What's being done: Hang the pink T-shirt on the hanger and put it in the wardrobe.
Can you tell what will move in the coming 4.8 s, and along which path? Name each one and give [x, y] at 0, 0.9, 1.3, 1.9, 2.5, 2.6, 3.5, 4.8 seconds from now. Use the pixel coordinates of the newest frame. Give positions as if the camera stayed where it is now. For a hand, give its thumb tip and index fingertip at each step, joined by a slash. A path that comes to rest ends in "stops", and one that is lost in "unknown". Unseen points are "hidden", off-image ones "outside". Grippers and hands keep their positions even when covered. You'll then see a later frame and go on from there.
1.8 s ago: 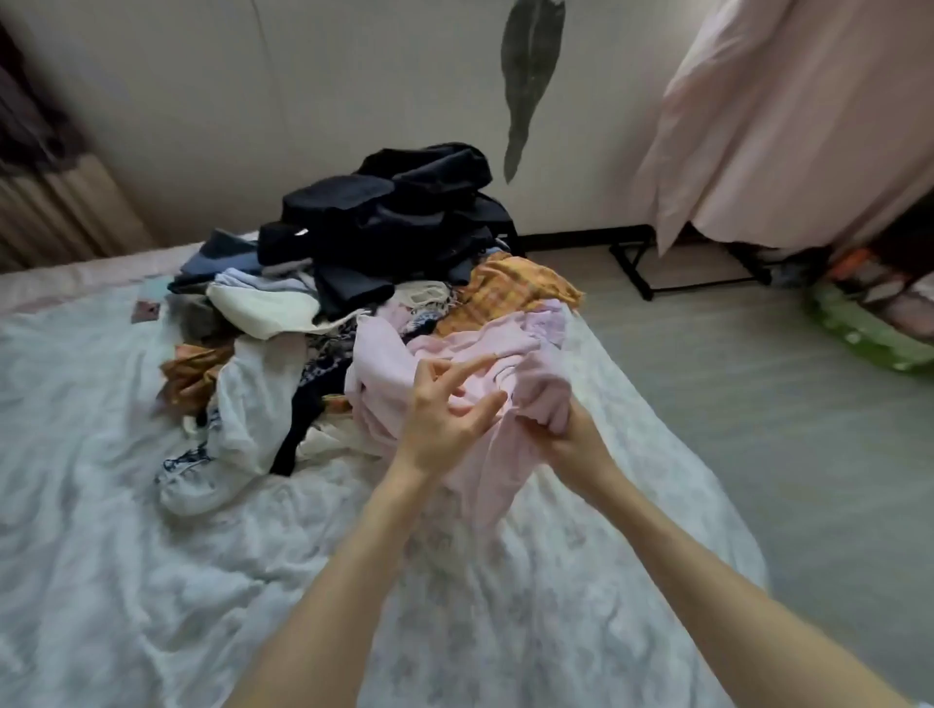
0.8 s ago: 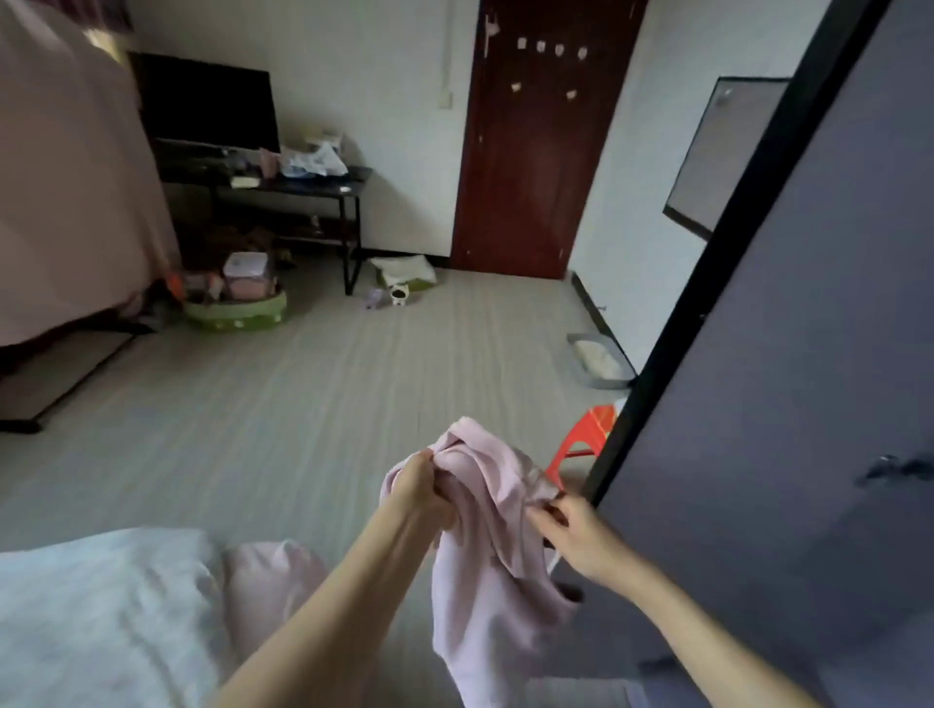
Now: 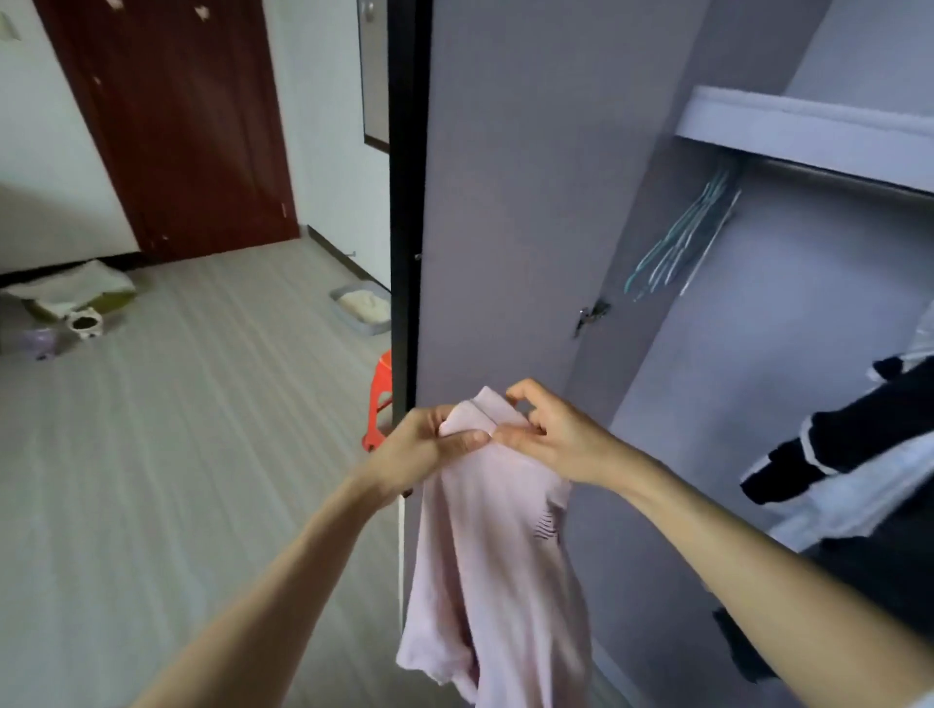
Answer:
pink T-shirt: [496, 555] [629, 397] [621, 331] [618, 385] [559, 499] [547, 514] [565, 532] [558, 517]
white wire hanger: [712, 241] [712, 241] [722, 232] [777, 262] [784, 399] [775, 432] [727, 340] [726, 290]
left hand: [491, 438]/[494, 435] [630, 276]/[619, 286] [640, 259]/[644, 253] [623, 297]/[625, 296] [598, 378]/[594, 381] [593, 387]/[584, 391] [570, 374]/[577, 388] [547, 338]/[541, 355]
right hand: [490, 430]/[506, 417] [691, 313]/[681, 318] [683, 271]/[685, 279] [716, 313]/[707, 313] [722, 425]/[717, 443] [741, 434]/[731, 471] [788, 367]/[779, 407] [769, 329]/[771, 360]

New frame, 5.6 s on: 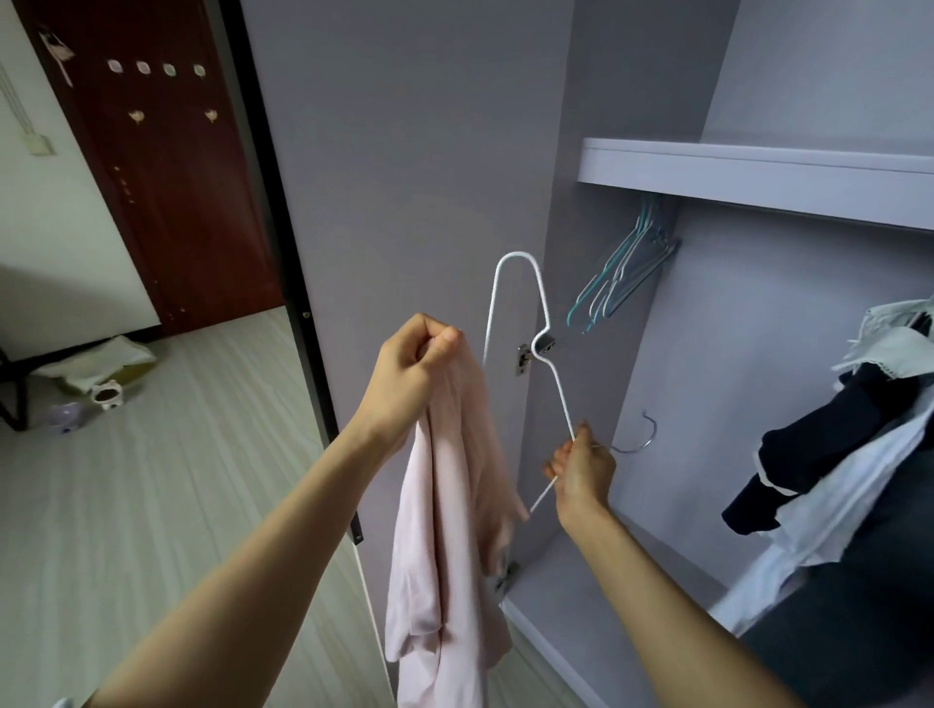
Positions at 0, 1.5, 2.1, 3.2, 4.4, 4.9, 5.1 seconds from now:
pink T-shirt: [445, 533] [475, 549] [502, 543] [418, 523] [497, 538] [472, 564] [478, 570]
white wire hanger: [528, 401] [549, 368] [552, 391] [476, 380] [542, 417] [499, 458] [501, 459]
left hand: [453, 332]/[454, 350] [442, 401]/[432, 421] [459, 464]/[443, 455] [406, 325]/[407, 327] [336, 451]/[332, 437] [320, 464]/[314, 468] unknown
right hand: [577, 422]/[578, 449] [602, 315]/[621, 347] [586, 348]/[593, 357] [513, 418]/[518, 427] [546, 385]/[560, 397] [510, 443]/[496, 450] unknown

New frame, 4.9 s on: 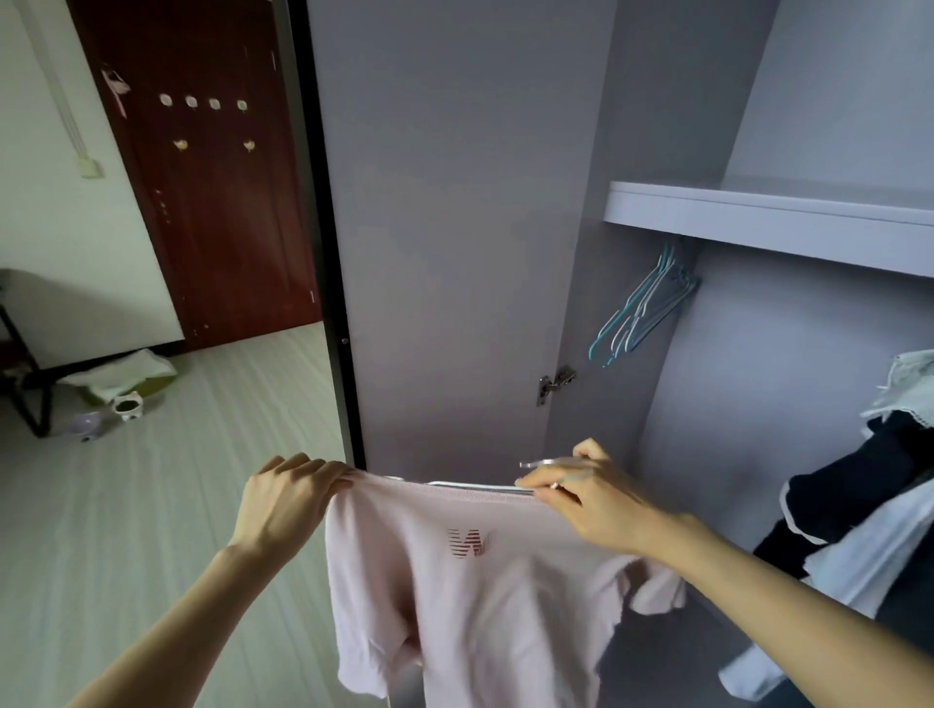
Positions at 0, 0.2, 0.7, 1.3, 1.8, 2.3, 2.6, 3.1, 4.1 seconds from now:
pink T-shirt: [496, 599] [502, 604] [517, 619] [524, 621] [539, 596] [567, 608] [565, 621] [523, 581] [528, 575]
white wire hanger: [525, 491] [526, 492] [529, 496] [548, 506] [591, 450] [623, 473] [614, 464] [592, 441] [601, 430]

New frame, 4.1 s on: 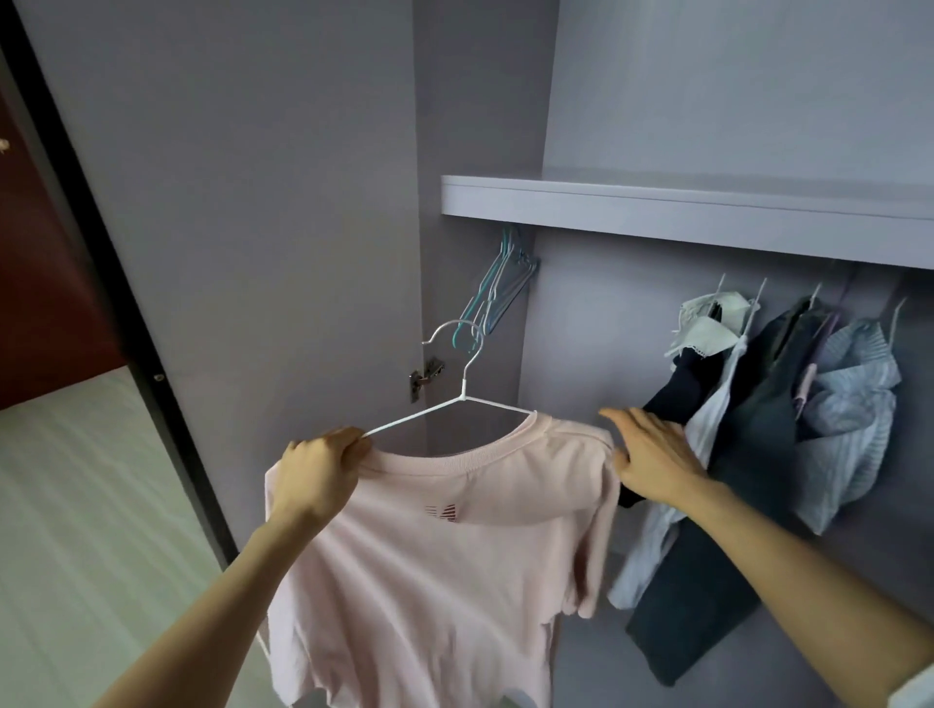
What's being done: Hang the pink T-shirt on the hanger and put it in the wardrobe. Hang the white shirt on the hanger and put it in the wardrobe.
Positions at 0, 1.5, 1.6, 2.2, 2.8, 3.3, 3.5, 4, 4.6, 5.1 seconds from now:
pink T-shirt: [430, 569] [577, 486] [595, 468] [615, 432] [595, 511] stops
white wire hanger: [460, 416] [602, 342] [619, 324] [665, 303] [659, 300] hidden hidden hidden hidden hidden
left hand: [356, 432]/[361, 443] [523, 323]/[519, 280] [548, 297]/[550, 249] [615, 272]/[626, 219] [518, 352]/[521, 307] [183, 657]/[182, 618] outside unknown
right hand: [613, 443]/[601, 406] [643, 401]/[644, 374] [643, 381]/[642, 356] [640, 344]/[666, 320] [576, 391]/[568, 374] [283, 609]/[264, 611] outside unknown

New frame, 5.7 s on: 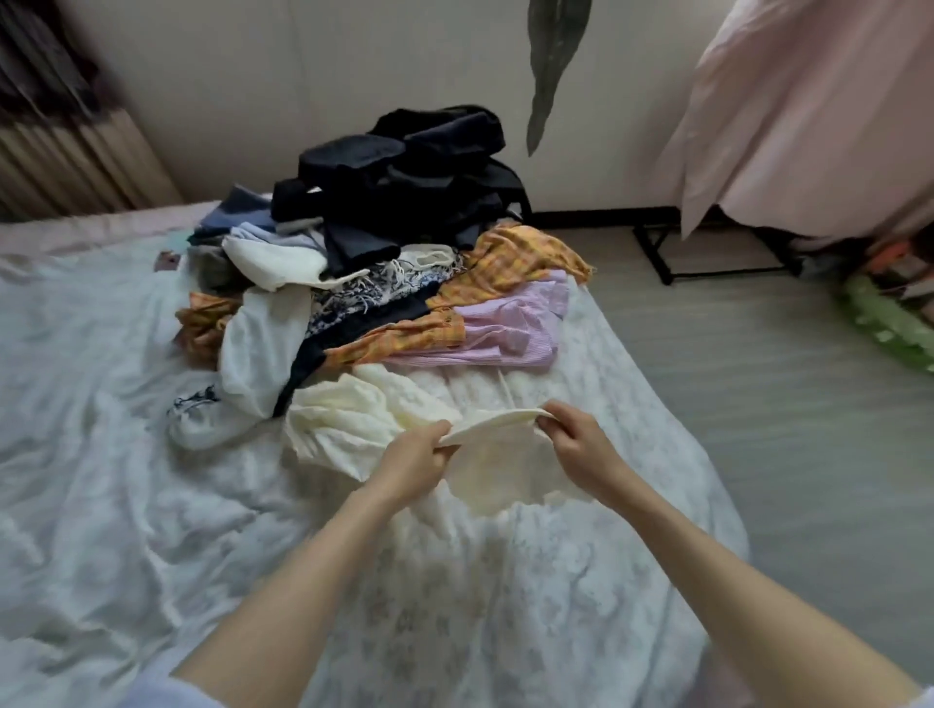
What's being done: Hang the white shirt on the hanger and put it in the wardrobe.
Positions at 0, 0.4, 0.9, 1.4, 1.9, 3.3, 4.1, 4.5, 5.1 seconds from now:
cream-white shirt: [430, 435] [596, 588] outside hidden hidden hidden hidden hidden hidden
left hand: [452, 439]/[451, 446] [627, 464]/[652, 465] unknown
right hand: [539, 421]/[537, 436] [654, 606]/[669, 510] outside unknown

